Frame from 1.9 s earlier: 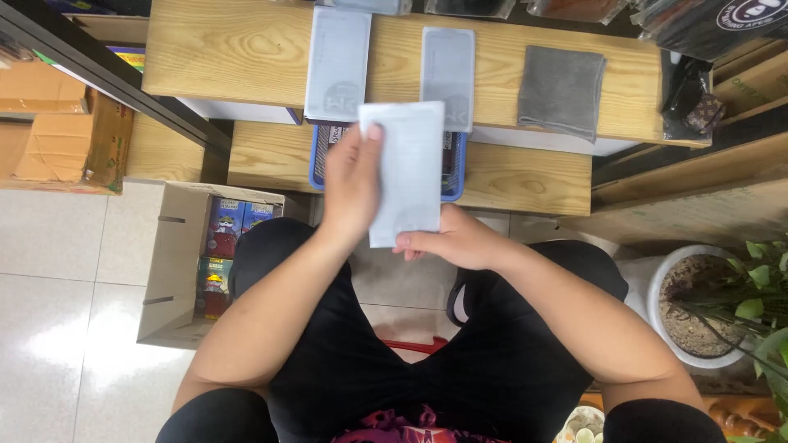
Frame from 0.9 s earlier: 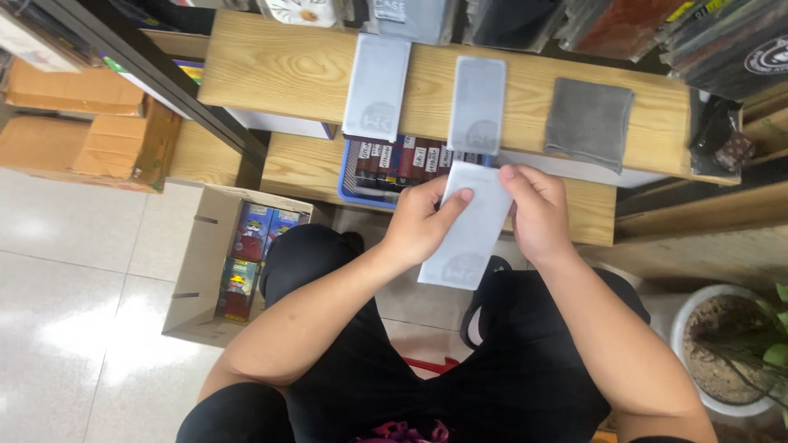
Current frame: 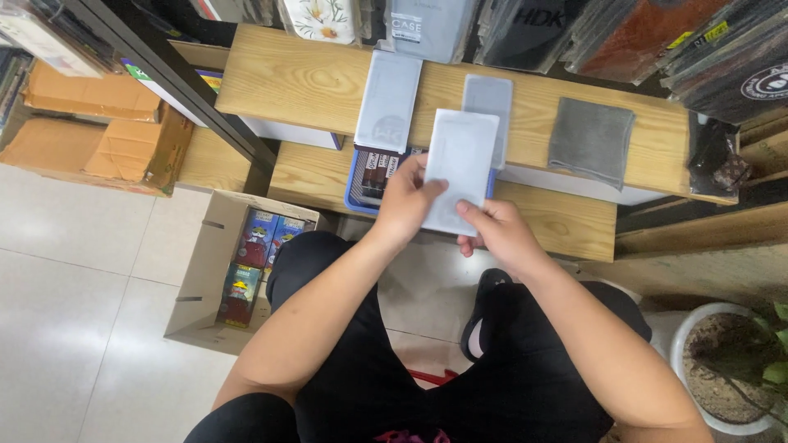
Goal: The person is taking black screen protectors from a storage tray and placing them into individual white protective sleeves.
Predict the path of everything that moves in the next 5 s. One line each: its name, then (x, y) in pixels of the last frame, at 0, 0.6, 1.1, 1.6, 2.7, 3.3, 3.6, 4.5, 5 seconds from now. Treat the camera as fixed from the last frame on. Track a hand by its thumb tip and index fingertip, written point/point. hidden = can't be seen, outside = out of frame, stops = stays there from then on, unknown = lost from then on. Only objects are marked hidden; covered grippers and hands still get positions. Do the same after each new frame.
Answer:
white protective sleeve: (459, 172) (389, 98) stops
white protective sleeve: (489, 105) (484, 118) (485, 118) (487, 119) (484, 140) (461, 199) (465, 200) stops
left hand: (442, 179)/(439, 161) (386, 118)/(375, 101) (396, 119)/(381, 102) (471, 201)/(470, 163) (453, 163)/(444, 154) (419, 148)/(498, 170) (426, 160)/(496, 184) (430, 166)/(498, 184) (435, 167)/(496, 188)
right hand: (457, 204)/(456, 223) (495, 149)/(511, 141) (468, 142)/(510, 116) (486, 150)/(510, 135) (486, 178)/(487, 181) (437, 258)/(440, 276) (441, 252)/(444, 266) (444, 252)/(439, 255) (456, 239)/(444, 236)

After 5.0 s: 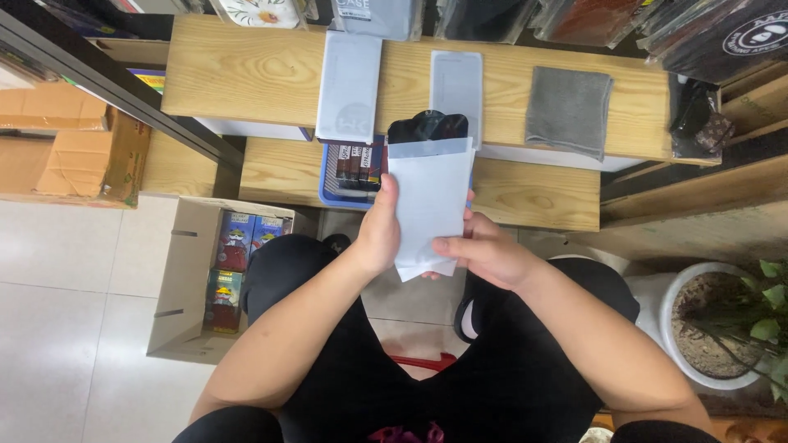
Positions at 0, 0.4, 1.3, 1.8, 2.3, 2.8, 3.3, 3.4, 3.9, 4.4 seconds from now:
white protective sleeve: (430, 209) (435, 227) (477, 283) (473, 284) (480, 292) (453, 286) (425, 285) (410, 281) (406, 303) (402, 292)
black screen protector: (428, 128) (442, 138) (516, 194) (509, 196) (568, 178) (485, 223) (456, 250) (448, 238) (433, 228) (413, 212)
left hand: (394, 168)/(467, 181) (437, 195)/(466, 178) (471, 263)/(518, 242) (472, 254)/(515, 239) (482, 269)/(524, 262) (453, 201)/(511, 224) (438, 190)/(491, 211) (427, 180)/(482, 200) (404, 167)/(456, 168) (368, 157)/(430, 161)
right hand: (429, 239)/(416, 237) (503, 177)/(479, 160) (586, 173)/(508, 148) (583, 172)/(500, 157) (681, 119)/(610, 106) (559, 143)/(499, 143) (505, 178)/(475, 145) (493, 187)/(471, 144) (458, 230)/(437, 173) (428, 290)/(397, 230)

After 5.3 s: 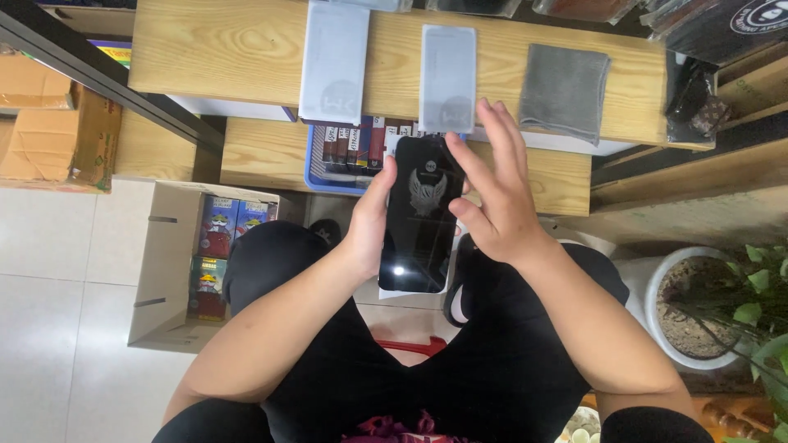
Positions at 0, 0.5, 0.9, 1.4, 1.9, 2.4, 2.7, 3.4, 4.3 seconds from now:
black screen protector: (421, 214) (414, 206) (400, 191) (407, 202) (426, 224) (429, 230) (415, 206) (428, 234) (425, 211)
left hand: (389, 150)/(444, 154) (378, 146)/(440, 151) (353, 132)/(432, 144) (367, 144)/(439, 154) (405, 164)/(455, 158) (416, 169)/(472, 209) (380, 147)/(441, 160) (419, 171)/(460, 174) (393, 158)/(458, 167)
right hand: (449, 202)/(446, 134) (408, 282)/(382, 216) (399, 333)/(356, 275) (407, 306)/(368, 255) (451, 246)/(417, 182) (471, 220)/(454, 148) (417, 297)/(383, 238) (445, 240)/(421, 171) (470, 202)/(464, 128)

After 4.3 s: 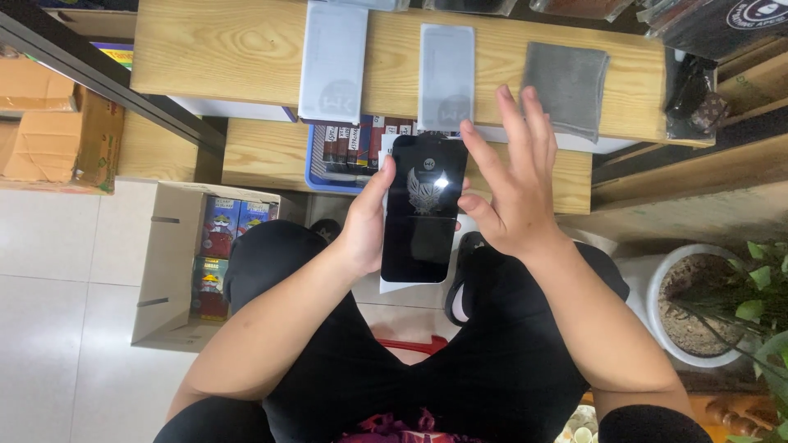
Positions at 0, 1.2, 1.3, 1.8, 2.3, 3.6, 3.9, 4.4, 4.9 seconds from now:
white protective sleeve: (394, 285) (381, 246) (378, 242) (357, 211) (354, 206) (363, 201) (386, 204) (422, 206) (412, 184)
black screen protector: (422, 209) (358, 162) (351, 157) (354, 153) (361, 156) (378, 165) (410, 191) (443, 224) (441, 208)
left hand: (391, 156)/(455, 165) (303, 121)/(380, 106) (292, 118)/(365, 98) (283, 115)/(361, 95) (288, 109)/(352, 88) (335, 123)/(350, 93) (400, 155)/(394, 118) (472, 243)/(456, 148) (447, 194)/(424, 125)
right hand: (467, 199)/(460, 126) (435, 272)/(408, 193) (436, 281)/(407, 200) (429, 300)/(394, 225) (432, 298)/(395, 228) (440, 299)/(397, 236) (442, 279)/(402, 219) (476, 235)/(454, 155) (466, 186)/(449, 135)

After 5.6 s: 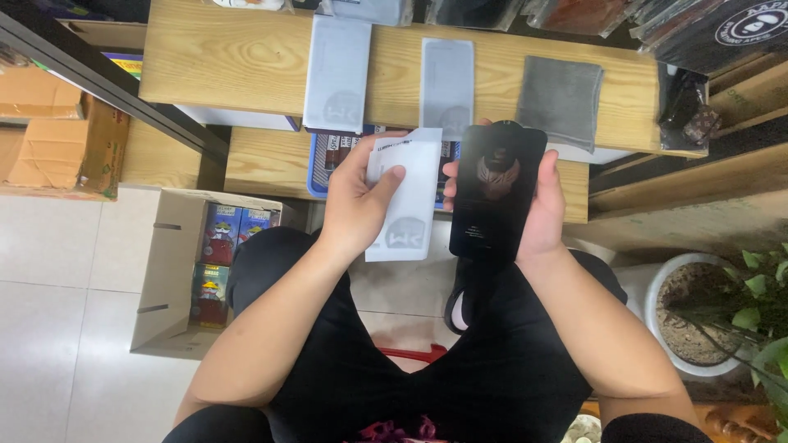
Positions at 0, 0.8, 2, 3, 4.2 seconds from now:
white protective sleeve: (406, 197) (405, 214) (425, 197) (431, 200) (435, 224)
black screen protector: (496, 193) (501, 192) (510, 160) (503, 165) hidden
left hand: (396, 169)/(403, 139) (411, 169)/(412, 165) (419, 194)/(430, 191) (432, 200)/(439, 192) (449, 209)/(445, 188)
right hand: (555, 152)/(477, 131) (559, 141)/(482, 120) (574, 134)/(558, 116) (531, 147)/(562, 122) (452, 195)/(454, 171)

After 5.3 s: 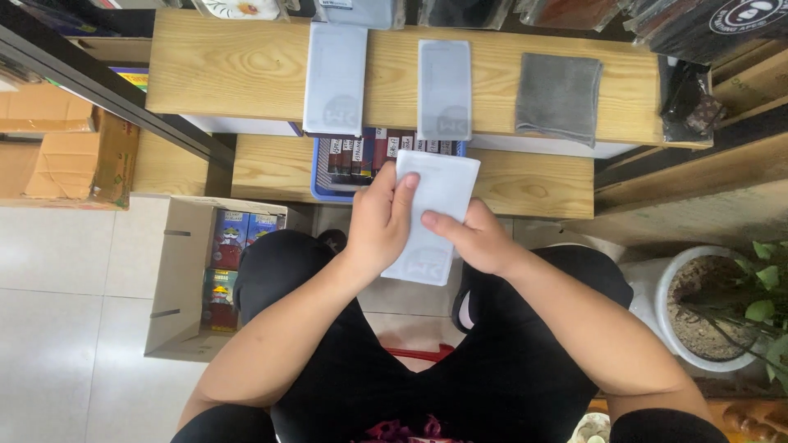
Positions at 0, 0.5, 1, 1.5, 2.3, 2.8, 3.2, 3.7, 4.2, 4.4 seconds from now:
white protective sleeve: (431, 218) (425, 225) (404, 166) (334, 75) stops
white protective sleeve: (445, 90) (445, 90) (445, 90) (447, 91) (445, 88) (456, 89) (408, 153) (414, 186) (410, 191) (453, 238)
black screen protector: hidden hidden hidden hidden hidden hidden hidden (412, 122) (401, 104) (462, 160)
left hand: (408, 176)/(409, 196) (416, 177)/(416, 201) (388, 164)/(377, 134) (313, 88)/(315, 66) (353, 97)/(324, 71) (427, 155)/(414, 132) (392, 109)/(417, 113) (349, 144)/(451, 162) (367, 141)/(452, 160) (436, 198)/(494, 222)
right hand: (422, 211)/(412, 218) (466, 173)/(459, 183) (414, 203)/(409, 225) (468, 130)/(467, 129) (430, 120)/(473, 88) (448, 116)/(466, 120) (424, 181)/(419, 184) (404, 220)/(403, 233) (464, 174)/(443, 165) (500, 174)/(445, 140)

